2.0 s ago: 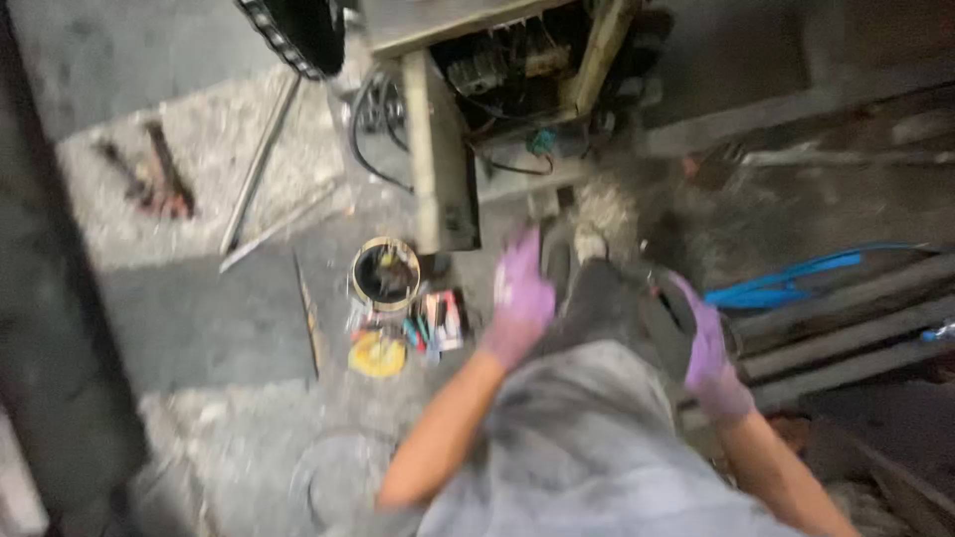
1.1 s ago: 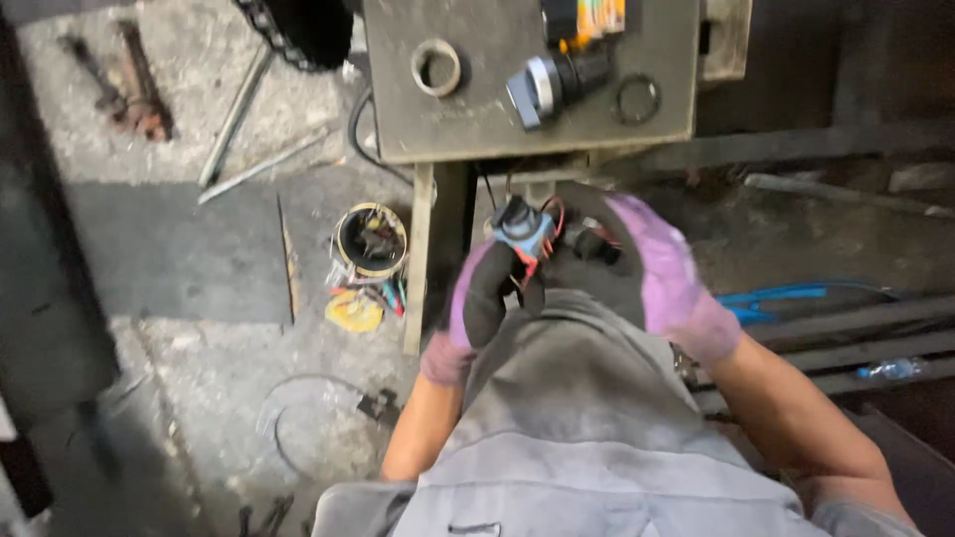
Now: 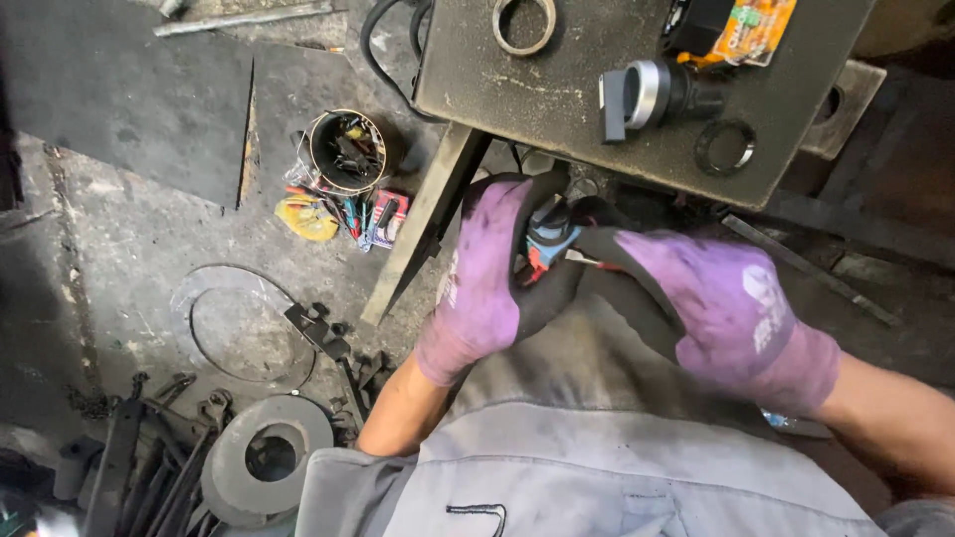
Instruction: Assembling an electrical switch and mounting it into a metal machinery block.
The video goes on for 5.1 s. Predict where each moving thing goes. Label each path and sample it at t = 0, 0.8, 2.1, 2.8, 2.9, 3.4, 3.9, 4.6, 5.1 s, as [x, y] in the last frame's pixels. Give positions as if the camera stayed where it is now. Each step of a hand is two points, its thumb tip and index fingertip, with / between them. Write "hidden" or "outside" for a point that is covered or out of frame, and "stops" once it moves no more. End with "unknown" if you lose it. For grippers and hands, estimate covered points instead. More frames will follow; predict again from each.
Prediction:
blue rotary switch with wires: [549, 239] [545, 227] [545, 220] [549, 224] [548, 227] [543, 226] [548, 229] [551, 225] [560, 221]
red-handled screwdriver: [594, 261] [573, 243] [574, 240] [572, 244] [569, 250] [568, 241] [576, 240] [574, 241] [609, 232]
left hand: [568, 257]/[545, 171] [565, 255]/[544, 167] [567, 244]/[551, 163] [567, 250]/[559, 169] [567, 254]/[559, 171] [570, 251]/[546, 173] [572, 253]/[556, 175] [572, 249]/[563, 164] [568, 245]/[556, 154]
right hand: [687, 313]/[625, 225] [687, 301]/[599, 227] [679, 318]/[609, 221] [681, 306]/[604, 227] [684, 308]/[604, 228] [664, 326]/[603, 228] [697, 297]/[611, 217] [675, 316]/[612, 222] [685, 279]/[639, 183]

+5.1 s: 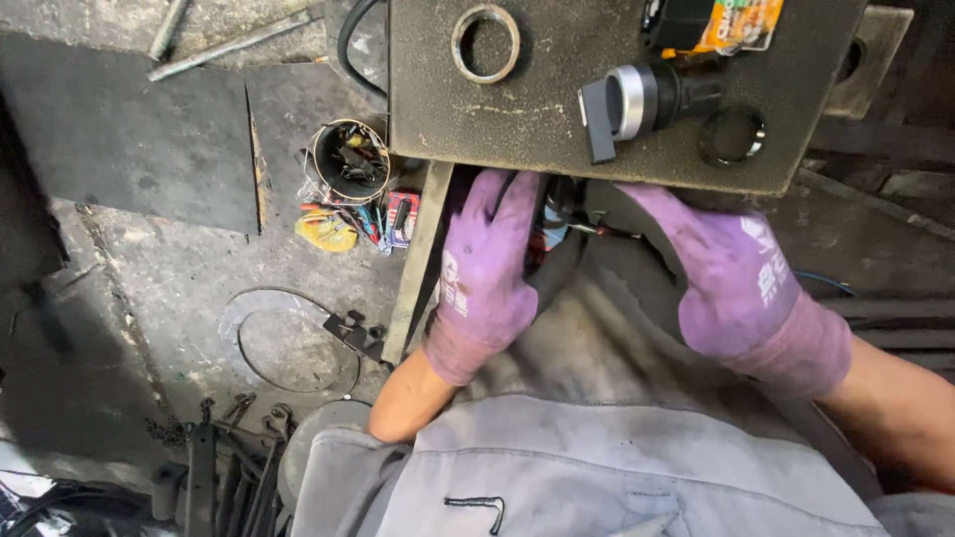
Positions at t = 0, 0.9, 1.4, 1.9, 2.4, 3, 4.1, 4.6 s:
blue rotary switch with wires: [554, 224] [525, 233] [523, 234] [527, 240] [530, 244] [526, 239] [531, 240] [539, 243]
red-handled screwdriver: [604, 231] [586, 216] [553, 248] [553, 254] [551, 256] [550, 260] [549, 254] [552, 264]
left hand: [568, 245]/[536, 157] [560, 252]/[533, 188] [550, 267]/[530, 176] [548, 282]/[516, 187] [552, 279]/[521, 195] [562, 284]/[541, 186] [545, 281]/[514, 189] [565, 285]/[556, 199]
right hand: [695, 267]/[626, 179] [649, 258]/[639, 189] [670, 310]/[590, 230] [665, 318]/[589, 231] [644, 317]/[595, 232] [670, 307]/[591, 235] [642, 321]/[584, 237] [649, 345]/[574, 234]

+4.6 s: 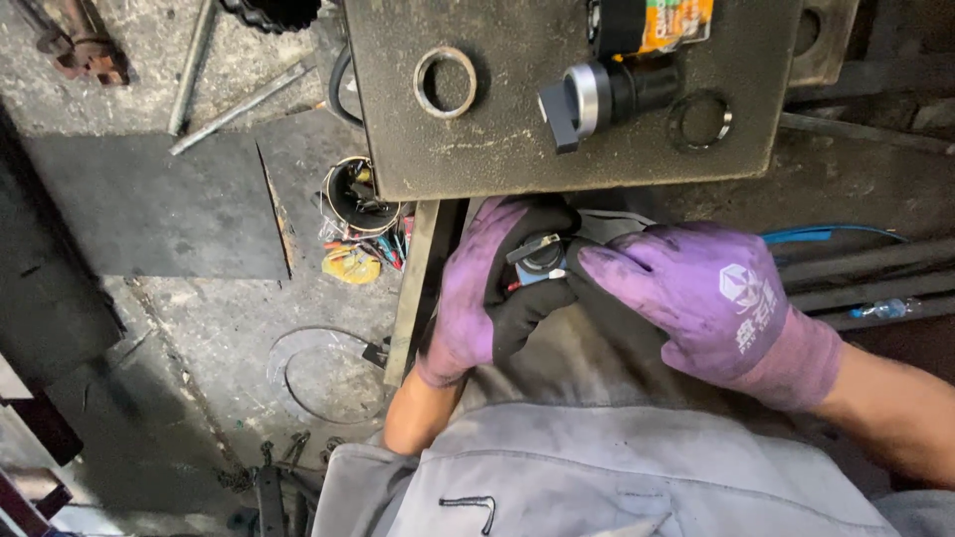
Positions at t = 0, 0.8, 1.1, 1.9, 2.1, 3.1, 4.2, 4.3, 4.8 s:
blue rotary switch with wires: [539, 260] [542, 256] [552, 256] [537, 260] [549, 261] [573, 244] [577, 221] [577, 221] [569, 202]
red-handled screwdriver: [558, 274] [566, 263] [574, 262] [595, 258] [591, 257] [643, 248] [655, 241] [644, 239] [648, 215]
left hand: [571, 296]/[549, 216] [570, 287]/[544, 214] [576, 294]/[555, 217] [560, 303]/[523, 199] [567, 298]/[526, 196] [590, 285]/[554, 188] [563, 254]/[544, 189] [543, 262]/[549, 185] [531, 250]/[523, 176]
right hand: [667, 341]/[574, 244] [646, 317]/[600, 239] [662, 279]/[613, 213] [685, 297]/[598, 213] [691, 295]/[613, 217] [722, 268]/[650, 197] [684, 262]/[657, 174] [680, 265]/[656, 172] [652, 241]/[648, 157]

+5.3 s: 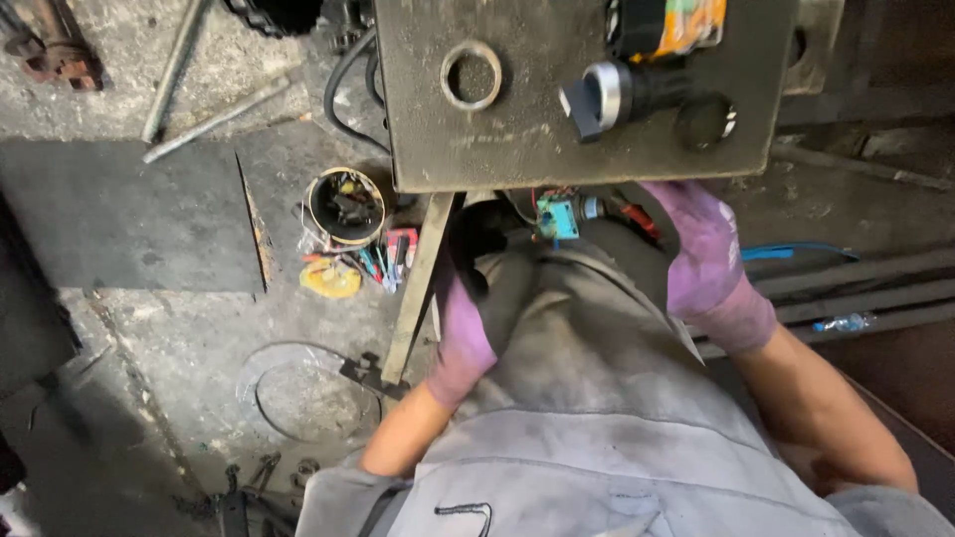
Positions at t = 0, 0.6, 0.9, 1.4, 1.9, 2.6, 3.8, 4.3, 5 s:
blue rotary switch with wires: [563, 216] [546, 205] [546, 213] [557, 218] [548, 213] [554, 210] [518, 179] [542, 189] [530, 198]
red-handled screwdriver: [637, 218] [618, 208] [619, 210] [620, 222] [617, 211] [627, 220] [641, 212] outside [636, 261]
left hand: [534, 263]/[510, 218] [526, 233]/[519, 194] [507, 234]/[505, 196] [546, 243]/[535, 198] [541, 238]/[523, 203] [554, 234]/[552, 191] [511, 222]/[527, 198] [525, 217]/[552, 186] [531, 251]/[529, 210]
right hand: [677, 234]/[639, 168] [663, 240]/[629, 166] [663, 226]/[623, 167] [631, 244]/[623, 177] [634, 234]/[623, 181] [584, 237]/[601, 185] [614, 252]/[590, 241] outside [651, 303]/[642, 239]

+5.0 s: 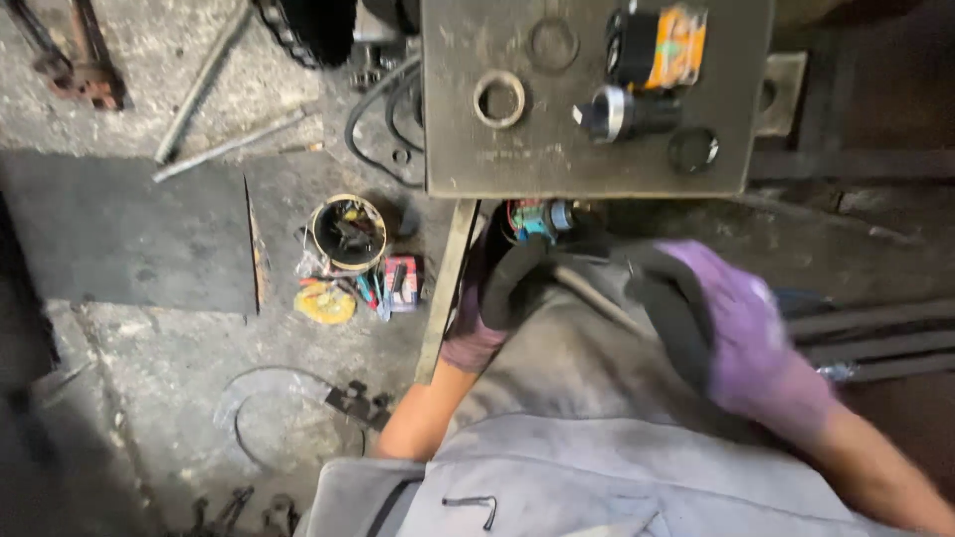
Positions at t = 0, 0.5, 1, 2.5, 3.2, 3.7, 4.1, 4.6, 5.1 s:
blue rotary switch with wires: [539, 218] [531, 211] [528, 216] [526, 220] [532, 215] [534, 210] [536, 210] [537, 225] [551, 252]
red-handled screwdriver: [637, 273] [564, 238] [558, 231] [553, 220] [569, 233] [565, 226] [563, 218] [644, 234] [605, 219]
left hand: [539, 267]/[538, 228] [536, 243]/[537, 207] [528, 251]/[539, 232] [539, 234]/[525, 207] [542, 245]/[543, 212] [554, 249]/[549, 214] [548, 224]/[553, 209] [546, 272]/[519, 209] [572, 268]/[535, 195]
right hand: [651, 312]/[642, 253] [596, 271]/[594, 212] [566, 267]/[579, 202] [619, 251]/[587, 193] [643, 276]/[614, 204] [630, 272]/[593, 204] [617, 259]/[590, 206] [616, 251]/[644, 189] [587, 249]/[577, 222]

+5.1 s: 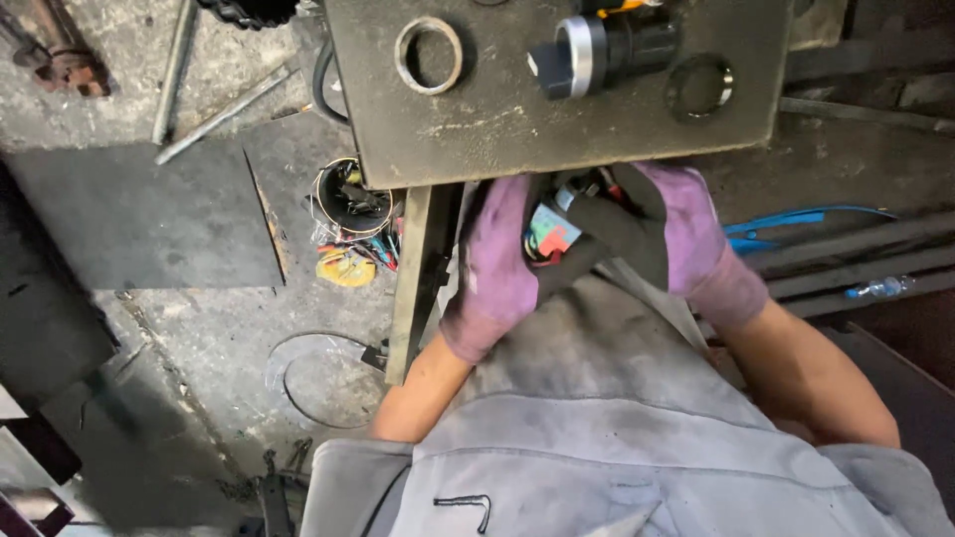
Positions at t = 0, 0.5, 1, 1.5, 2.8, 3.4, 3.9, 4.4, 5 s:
blue rotary switch with wires: [552, 228] [506, 227] [521, 234] [522, 238] [521, 239] [516, 238] [516, 234] [539, 231] [537, 226]
red-handled screwdriver: [612, 188] [641, 265] [580, 258] [579, 262] [579, 257] [566, 243] [573, 244] [585, 233] [579, 222]
left hand: [578, 243]/[528, 165] [546, 264]/[505, 182] [564, 270]/[522, 182] [561, 267]/[516, 188] [565, 267]/[516, 191] [561, 250]/[506, 188] [562, 253]/[506, 183] [563, 253]/[519, 181] [565, 244]/[506, 187]
right hand: [592, 224]/[579, 193] [651, 307]/[645, 249] [672, 308]/[609, 243] [667, 289]/[619, 242] [664, 270]/[602, 237] [660, 288]/[606, 230] [673, 285]/[605, 231] [632, 276]/[609, 214] [614, 274]/[608, 215]

